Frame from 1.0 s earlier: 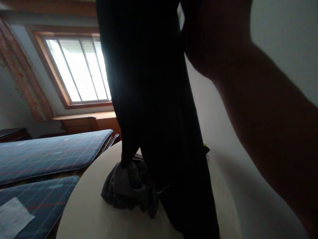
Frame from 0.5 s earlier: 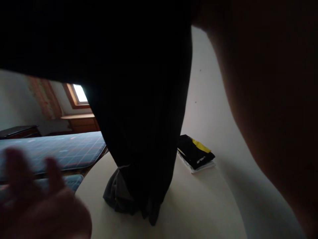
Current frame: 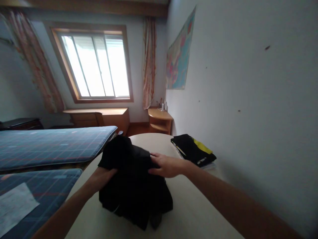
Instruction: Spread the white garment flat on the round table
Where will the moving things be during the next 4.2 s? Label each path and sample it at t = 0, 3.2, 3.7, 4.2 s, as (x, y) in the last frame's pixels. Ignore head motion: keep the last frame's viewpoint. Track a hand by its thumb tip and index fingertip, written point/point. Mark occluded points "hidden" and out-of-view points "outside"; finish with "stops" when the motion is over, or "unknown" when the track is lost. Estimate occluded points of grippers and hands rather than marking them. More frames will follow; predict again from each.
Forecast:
black trousers with white logo: (133, 183) (159, 216) stops
off-white garment: (209, 167) (209, 167) (209, 167) (187, 152)
left hand: (117, 161)/(118, 153) (174, 111)/(162, 99) unknown
right hand: (151, 174)/(145, 162) (220, 33)/(213, 40) (184, 94)/(179, 94) (187, 155)/(188, 154)

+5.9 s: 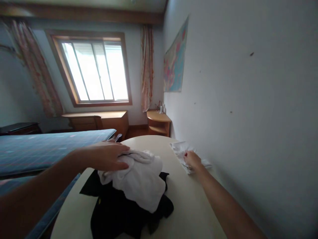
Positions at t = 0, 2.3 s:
off-white garment: (139, 178) (128, 181)
right hand: (184, 156)/(186, 157) outside

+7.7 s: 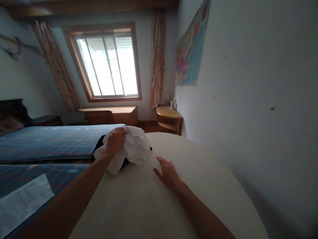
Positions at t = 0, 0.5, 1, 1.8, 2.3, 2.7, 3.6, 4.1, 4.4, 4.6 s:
black shirt with red print: (99, 146) (121, 164) (124, 161) stops
off-white garment: (104, 154) (128, 148) (128, 147) (136, 149) (134, 153) stops
white T-shirt: (129, 146) (125, 140) (124, 140) (124, 138) (118, 140) (118, 140) (118, 140) (118, 140) (117, 142) (117, 144)
right hand: (155, 169)/(157, 158) (132, 163)/(136, 147) (133, 167)/(137, 150) (170, 167)/(170, 162) (165, 177)/(167, 164) unknown

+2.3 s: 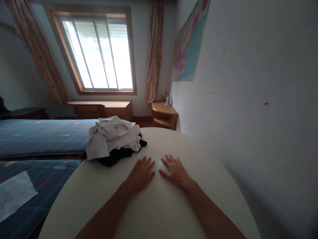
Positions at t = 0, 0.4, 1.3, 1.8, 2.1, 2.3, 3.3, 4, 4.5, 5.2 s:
off-white garment: (127, 143) (127, 143) (127, 143) (127, 143) (127, 143) (127, 143) (127, 143) (125, 138) (123, 139) (119, 142)
white T-shirt: (110, 134) (110, 134) (110, 134) (110, 134) (109, 134) (108, 136) hidden (152, 179) (163, 190) (168, 207)
left hand: (153, 172)/(154, 163) (153, 172)/(154, 162) (150, 167)/(151, 159) (122, 146)/(119, 136) (127, 144)/(127, 133) (133, 146)/(136, 134) (142, 158)/(138, 148) (119, 134)/(123, 129) (113, 132)/(116, 130) (156, 174)/(158, 165)

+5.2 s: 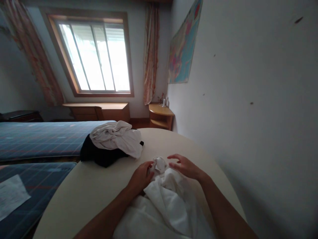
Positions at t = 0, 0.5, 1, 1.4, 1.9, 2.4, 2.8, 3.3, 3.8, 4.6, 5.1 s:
white T-shirt: (164, 202) (161, 187) (166, 192) (163, 181) (164, 184) (162, 181) (162, 182) (153, 177) (152, 176) (147, 167) (149, 165)
left hand: (152, 172)/(154, 164) (132, 145)/(130, 145) (141, 179)/(140, 163) (129, 146)/(132, 142) (148, 184)/(154, 175) (118, 147)/(123, 142) (139, 180)/(144, 173) (119, 146)/(121, 146) (137, 162)/(135, 159) (120, 162)/(116, 164) (120, 163)/(120, 157)
right hand: (169, 164)/(166, 160) (175, 150)/(176, 154) (179, 152)/(178, 149) (189, 148)/(185, 144) (183, 168)/(188, 171) (192, 150)/(194, 145) (187, 165)/(189, 165) (196, 149)/(198, 144) (171, 176)/(167, 168) (177, 164)/(172, 164) (179, 158)/(177, 158)

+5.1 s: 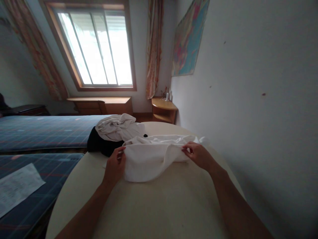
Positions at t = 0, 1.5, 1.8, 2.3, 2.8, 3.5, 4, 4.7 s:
white T-shirt: (153, 156) (158, 150) (158, 149) (160, 149) (164, 168) (161, 170) (159, 175) (156, 173)
left hand: (125, 154)/(125, 149) (132, 156)/(134, 155) (127, 153)/(131, 152) (134, 156)/(133, 153) (148, 174)/(148, 180) (145, 178)/(142, 181) (145, 183)/(147, 166) (149, 214)/(150, 208)
right hand: (183, 150)/(181, 150) (195, 139)/(197, 143) (197, 135)/(198, 137) (208, 133)/(207, 136) (207, 135)/(201, 142) (184, 162)/(184, 165) (176, 178)/(171, 168) (187, 191)/(187, 188)

